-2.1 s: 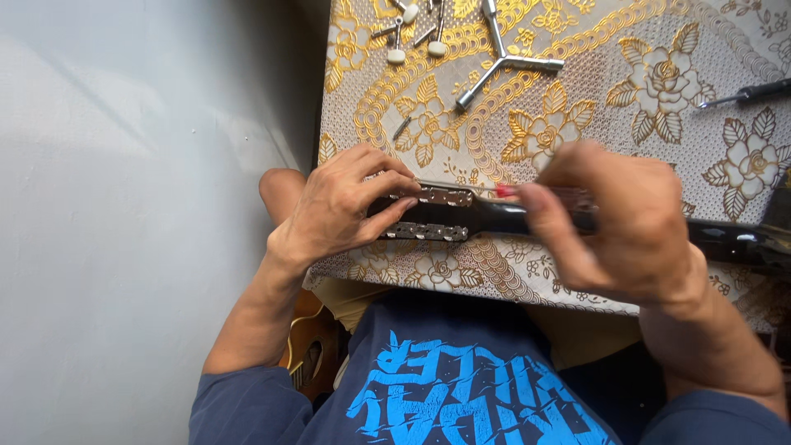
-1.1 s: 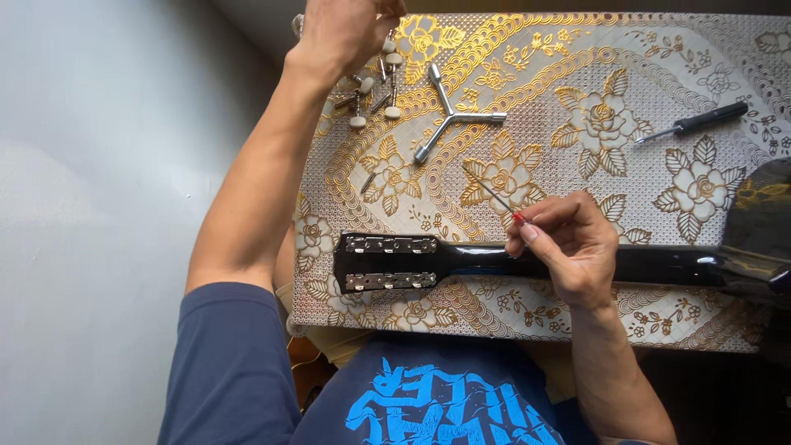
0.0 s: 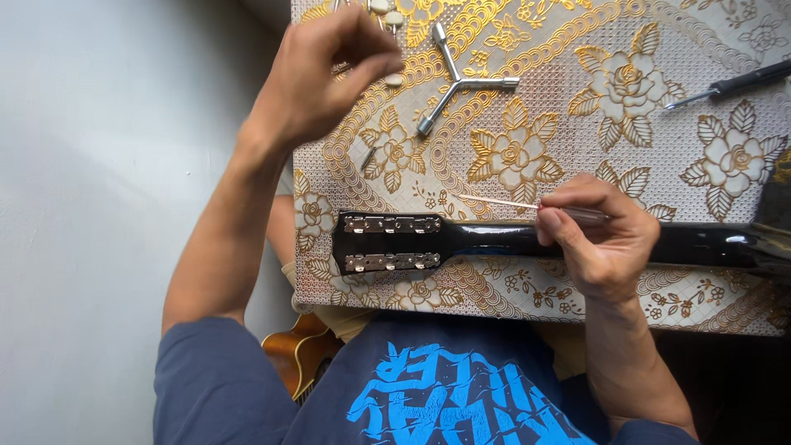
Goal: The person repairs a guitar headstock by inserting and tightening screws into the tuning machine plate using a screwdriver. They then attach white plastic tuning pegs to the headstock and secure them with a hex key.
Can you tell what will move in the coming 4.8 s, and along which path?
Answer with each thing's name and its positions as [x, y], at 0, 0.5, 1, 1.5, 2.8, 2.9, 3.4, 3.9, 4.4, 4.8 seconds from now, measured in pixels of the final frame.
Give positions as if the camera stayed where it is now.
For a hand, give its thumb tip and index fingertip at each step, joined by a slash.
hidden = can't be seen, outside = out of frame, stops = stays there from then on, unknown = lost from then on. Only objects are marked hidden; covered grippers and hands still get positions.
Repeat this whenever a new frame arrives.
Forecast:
screwdriver with clear handle and red collar: [541, 208] [500, 265] [484, 268] [459, 243] [426, 241] [418, 242] [437, 240] [434, 236] [394, 245] [382, 240]
left hand: [400, 62]/[389, 60] [384, 243]/[380, 235] [391, 252]/[389, 241] [412, 232]/[426, 217] [375, 226]/[376, 213] [364, 227]/[362, 212] [373, 229]/[374, 213] [373, 230]/[374, 215] [374, 227]/[371, 219] [374, 228]/[366, 225]
right hand: [543, 211]/[547, 203] [510, 262]/[524, 259] [487, 263]/[502, 261] [431, 241]/[451, 243] [429, 248]/[436, 240] [437, 243]/[432, 241] [415, 248]/[479, 256] [442, 234]/[460, 238] [403, 249]/[404, 246] [395, 244]/[400, 245]

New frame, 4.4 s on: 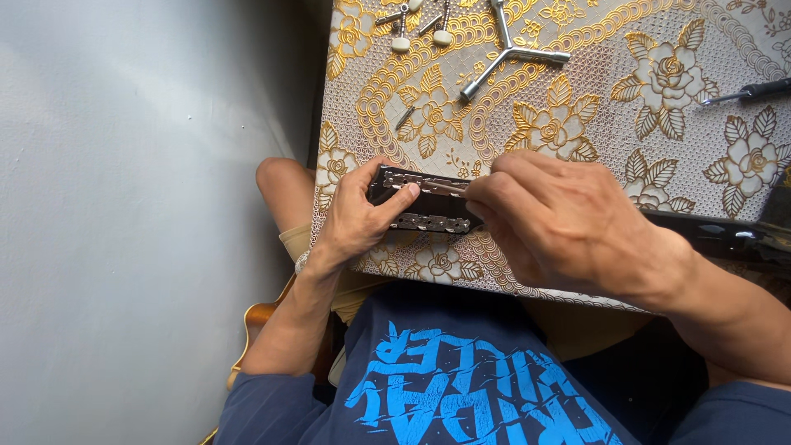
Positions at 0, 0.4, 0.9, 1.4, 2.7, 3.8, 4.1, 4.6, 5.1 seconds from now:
screwdriver with clear handle and red collar: [463, 193] [444, 190] [445, 191] [438, 191] [428, 193] [442, 184] [438, 196] [438, 186] [448, 184]
left hand: [414, 185]/[408, 179] [414, 186]/[403, 183] [413, 187]/[404, 184] [412, 188]/[405, 185] [410, 190]/[411, 147] [412, 187]/[410, 173] [413, 188]/[411, 174] [411, 187]/[409, 173] [415, 190]/[414, 176]
right hand: [472, 199]/[477, 194] [458, 196]/[463, 196] [455, 194]/[461, 195] [480, 189]/[469, 199] [458, 205]/[465, 197] [441, 199]/[480, 204] [490, 217]/[475, 217] [467, 188]/[492, 210] [456, 193]/[483, 195]

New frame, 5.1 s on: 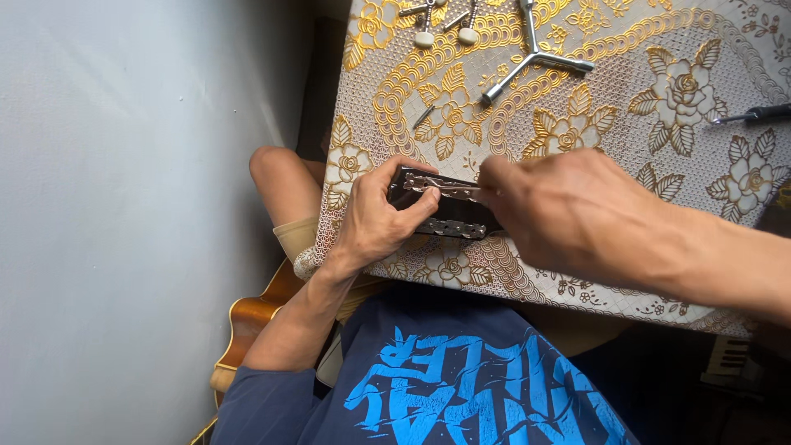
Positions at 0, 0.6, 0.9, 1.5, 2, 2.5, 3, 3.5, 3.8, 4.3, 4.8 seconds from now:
screwdriver with clear handle and red collar: [476, 189] [471, 196] [469, 197] [437, 194] [461, 193] [427, 187] [423, 191] [482, 194] [541, 216] [540, 213] [535, 213]
left hand: [437, 193]/[435, 178] [427, 196]/[437, 169] [405, 192]/[422, 157] [406, 188]/[428, 171] [406, 195]/[426, 166] [406, 192]/[426, 170] [408, 188]/[428, 172] [410, 188]/[428, 170] [430, 199]/[431, 165] [441, 199]/[436, 173] [441, 192]/[434, 178]
right hand: [484, 200]/[512, 203] [485, 218]/[510, 214] [507, 213]/[503, 206] [493, 211]/[477, 204] [484, 216]/[466, 192] [469, 190]/[475, 199] [459, 206]/[463, 198] [520, 208]/[524, 208] [572, 227]/[559, 221] [566, 226]/[564, 226] [559, 215]/[576, 233]

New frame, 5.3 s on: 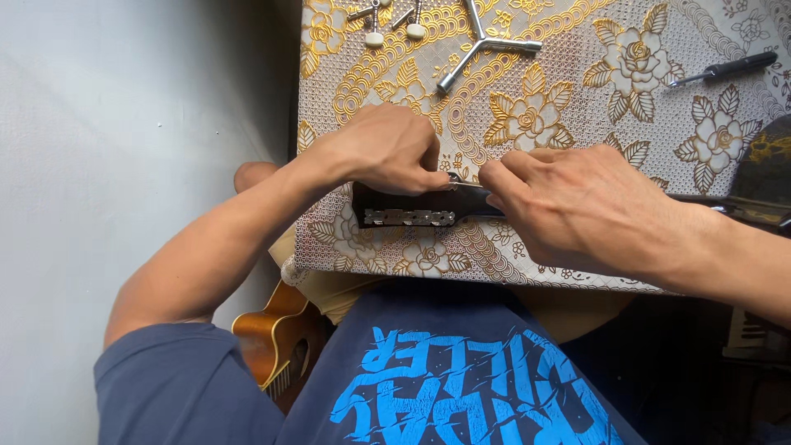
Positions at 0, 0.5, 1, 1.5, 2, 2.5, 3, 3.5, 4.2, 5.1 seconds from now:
left hand: [446, 177]/[417, 180] [447, 180]/[418, 177] [451, 183]/[427, 181] [450, 185]/[423, 185] [447, 187]/[427, 189] [448, 185]/[411, 182] [444, 179]/[411, 181] [447, 183]/[423, 195] stops
right hand: [503, 196]/[520, 196] [494, 199]/[533, 195] [522, 194]/[512, 189] [501, 182]/[504, 182] [500, 177]/[521, 189] [538, 214]/[490, 185] [534, 207]/[501, 193] [519, 192]/[505, 181] [507, 214]/[500, 199] [505, 182]/[502, 192]

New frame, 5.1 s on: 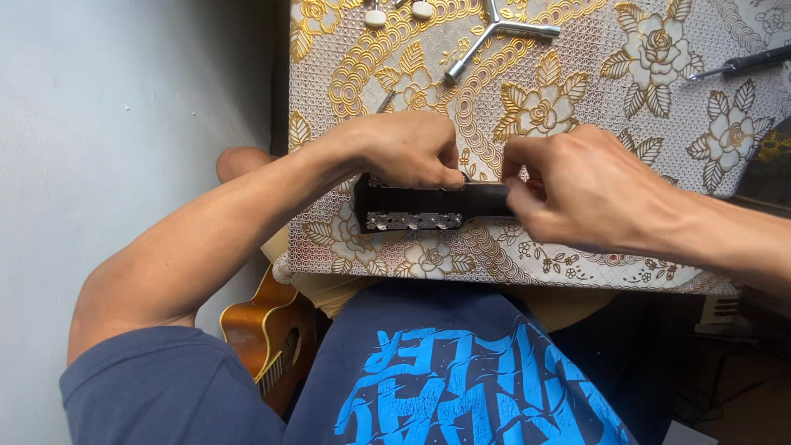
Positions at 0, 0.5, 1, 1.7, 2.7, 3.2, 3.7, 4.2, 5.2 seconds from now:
screwdriver with clear handle and red collar: [501, 184] [486, 184] [490, 191] [501, 185] [479, 192] [473, 193] [488, 198] [471, 193] [459, 194]
left hand: [455, 184]/[432, 196] [455, 182]/[426, 190] [456, 179]/[436, 191] [456, 178]/[432, 190] [434, 186]/[427, 196] stops
right hand: [524, 189]/[518, 198] [517, 189]/[520, 197] [525, 206]/[533, 211] [552, 212]/[535, 204] [500, 207]/[511, 206] [519, 205]/[504, 205] [491, 222]/[525, 204] [482, 209]/[514, 198] [492, 215]/[505, 210]

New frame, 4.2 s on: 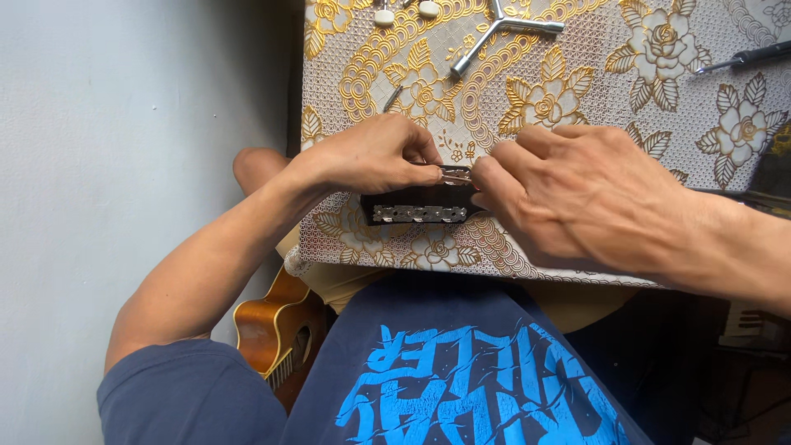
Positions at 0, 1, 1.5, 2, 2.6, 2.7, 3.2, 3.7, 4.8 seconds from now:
screwdriver with clear handle and red collar: [468, 180] [457, 183] [462, 183] [472, 180] [461, 183] [462, 181] [521, 183] [518, 182] [497, 181]
left hand: [435, 176]/[437, 182] [430, 176]/[431, 182] [426, 175]/[436, 172] [405, 167]/[420, 160] [407, 170]/[420, 167] [404, 170]/[420, 167] [403, 172]/[429, 161] [409, 171]/[425, 160] [471, 178]/[472, 172]
right hand: [478, 196]/[510, 186] [489, 202]/[502, 197] [503, 193]/[505, 195] [523, 186]/[512, 188] [510, 203]/[494, 195] [493, 204]/[500, 204] [531, 189]/[535, 178] [531, 187]/[535, 179] [533, 205]/[532, 188]

